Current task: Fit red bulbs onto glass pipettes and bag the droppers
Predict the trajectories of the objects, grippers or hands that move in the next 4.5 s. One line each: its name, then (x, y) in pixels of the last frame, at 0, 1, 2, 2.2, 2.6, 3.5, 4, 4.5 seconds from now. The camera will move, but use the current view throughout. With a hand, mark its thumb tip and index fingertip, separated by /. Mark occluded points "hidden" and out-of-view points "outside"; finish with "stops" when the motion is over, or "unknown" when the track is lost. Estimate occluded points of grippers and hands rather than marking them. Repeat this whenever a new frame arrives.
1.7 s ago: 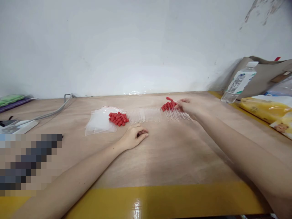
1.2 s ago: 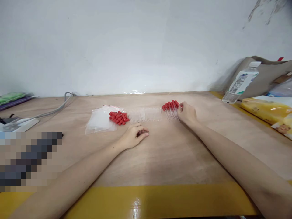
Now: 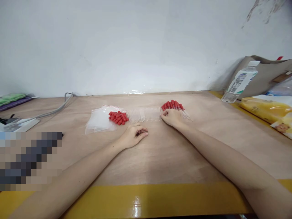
red rubber bulb: hidden (122, 118) (145, 129) (146, 130) (147, 132) (144, 131) stops
left hand: (147, 134)/(148, 132) (126, 116)/(124, 116) (147, 131)/(147, 131) (147, 131)/(148, 131) (148, 132)/(150, 135) (150, 135)/(150, 132) stops

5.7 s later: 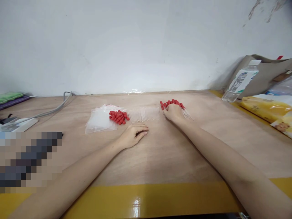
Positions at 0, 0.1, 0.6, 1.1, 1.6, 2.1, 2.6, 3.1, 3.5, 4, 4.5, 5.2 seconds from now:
red rubber bulb: hidden hidden hidden hidden hidden hidden (124, 117) (145, 131) (143, 131) (147, 130) (150, 134) (148, 133)
clear glass pipette: hidden hidden hidden hidden hidden (167, 123) (165, 123) (164, 127) (161, 131) (156, 130) (157, 134) (158, 133)
left hand: (147, 133)/(151, 130) (147, 133)/(150, 130) (147, 132)/(151, 130) (147, 133)/(151, 130) (147, 133)/(150, 130) (138, 123)/(138, 122) (127, 115)/(127, 116) (141, 132)/(146, 132) (150, 133)/(149, 131) (150, 132)/(150, 132) (152, 137)/(153, 137) (152, 136)/(153, 135)
right hand: (164, 107)/(166, 111) (164, 107)/(166, 111) (167, 108)/(169, 111) (162, 111)/(165, 115) (162, 113)/(164, 116) (170, 127)/(172, 126) (166, 125)/(170, 126) (168, 128)/(169, 129) (163, 132)/(164, 132) (160, 133)/(159, 133) (161, 133)/(159, 135) (163, 133)/(162, 133)

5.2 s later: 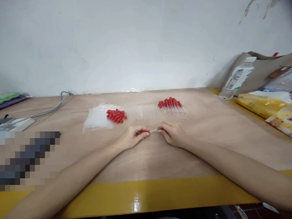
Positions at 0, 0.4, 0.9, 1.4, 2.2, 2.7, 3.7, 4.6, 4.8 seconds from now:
red rubber bulb: (146, 131) (145, 133) (154, 113) (162, 104) hidden hidden hidden hidden hidden
clear glass pipette: (155, 131) (154, 132) (162, 118) (165, 110) hidden hidden hidden hidden hidden
red rubber bulb: hidden hidden hidden hidden hidden (115, 115) (143, 128) stops
clear glass pipette: hidden hidden hidden hidden hidden (162, 120) (161, 121) (153, 125) (153, 126)
left hand: (149, 134)/(150, 133) (149, 136)/(150, 133) (144, 130)/(145, 123) (144, 131)/(146, 129) (145, 131)/(147, 129) (120, 114)/(117, 114) (140, 127)/(140, 127) (144, 127)/(144, 127) (145, 127)/(145, 127)
right hand: (160, 130)/(159, 131) (156, 131)/(156, 133) (165, 120)/(164, 121) (166, 105)/(168, 108) (158, 112)/(160, 114) (166, 123)/(168, 121) (166, 121)/(168, 122) (159, 127)/(156, 128) (159, 127)/(156, 128)

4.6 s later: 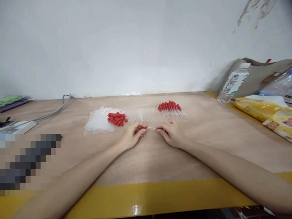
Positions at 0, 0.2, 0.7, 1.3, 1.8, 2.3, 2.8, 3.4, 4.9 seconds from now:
red rubber bulb: (144, 128) (144, 128) (144, 130) (147, 134) (144, 134) (145, 132) (145, 135) (147, 136) (160, 108)
clear glass pipette: (153, 128) (153, 128) (153, 130) (154, 134) (154, 133) (154, 132) (154, 135) (153, 135) (163, 115)
left hand: (145, 129)/(145, 130) (146, 130)/(145, 130) (147, 131)/(147, 132) (148, 136)/(150, 137) (148, 136)/(149, 135) (148, 135)/(149, 134) (149, 137)/(151, 136) (150, 137)/(152, 136) (147, 135)/(150, 132)
right hand: (159, 130)/(157, 130) (159, 130)/(157, 131) (158, 132)/(156, 133) (159, 133)/(157, 136) (159, 134)/(157, 135) (159, 134)/(158, 135) (157, 134)/(156, 136) (154, 134)/(155, 140) (162, 108)/(165, 111)

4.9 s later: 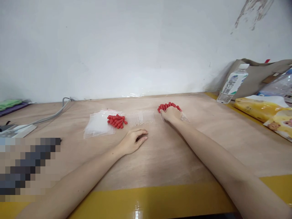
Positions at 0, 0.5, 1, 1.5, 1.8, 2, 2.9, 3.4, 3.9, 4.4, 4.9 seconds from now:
red rubber bulb: hidden hidden hidden (117, 121) (116, 122) (116, 122) (142, 129) (145, 132) (145, 134) (144, 135) (144, 137)
clear glass pipette: hidden (155, 118) (158, 124) (160, 125) (160, 125) (160, 125) (153, 129) (153, 133) (154, 134) (154, 135) (153, 137)
left hand: (147, 137)/(150, 134) (147, 137)/(150, 134) (147, 138)/(150, 135) (122, 120)/(121, 120) (120, 121)/(118, 122) (119, 120)/(118, 122) (144, 131)/(144, 131) (147, 133)/(148, 136) (148, 137)/(150, 137) (148, 138)/(149, 136) (148, 140)/(149, 136)
right hand: (162, 110)/(165, 113) (156, 116)/(158, 118) (160, 125)/(164, 125) (162, 127)/(167, 127) (163, 127)/(167, 128) (164, 126)/(167, 128) (161, 131)/(155, 131) (157, 135)/(155, 136) (156, 135)/(156, 137) (159, 135)/(158, 137) (155, 136)/(153, 139)

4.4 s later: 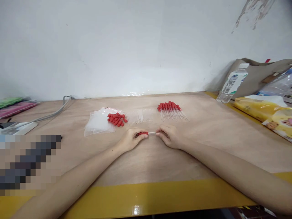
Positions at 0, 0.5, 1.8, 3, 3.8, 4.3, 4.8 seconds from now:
red rubber bulb: (144, 133) (143, 135) (164, 106) hidden hidden hidden hidden
clear glass pipette: (153, 133) (152, 135) (167, 111) hidden hidden hidden hidden
red rubber bulb: hidden hidden hidden hidden (118, 122) (139, 127) (143, 131)
clear glass pipette: hidden hidden hidden (155, 118) (161, 125) (161, 126) (156, 125)
left hand: (147, 136)/(148, 134) (148, 138)/(149, 134) (148, 138)/(153, 135) (148, 138)/(153, 135) (121, 121)/(118, 123) (137, 128)/(135, 128) (145, 132)/(146, 132)
right hand: (158, 133)/(157, 135) (154, 134)/(152, 138) (166, 110)/(168, 114) (156, 119)/(159, 120) (164, 127)/(168, 128) (167, 127)/(168, 129) (162, 127)/(159, 127)

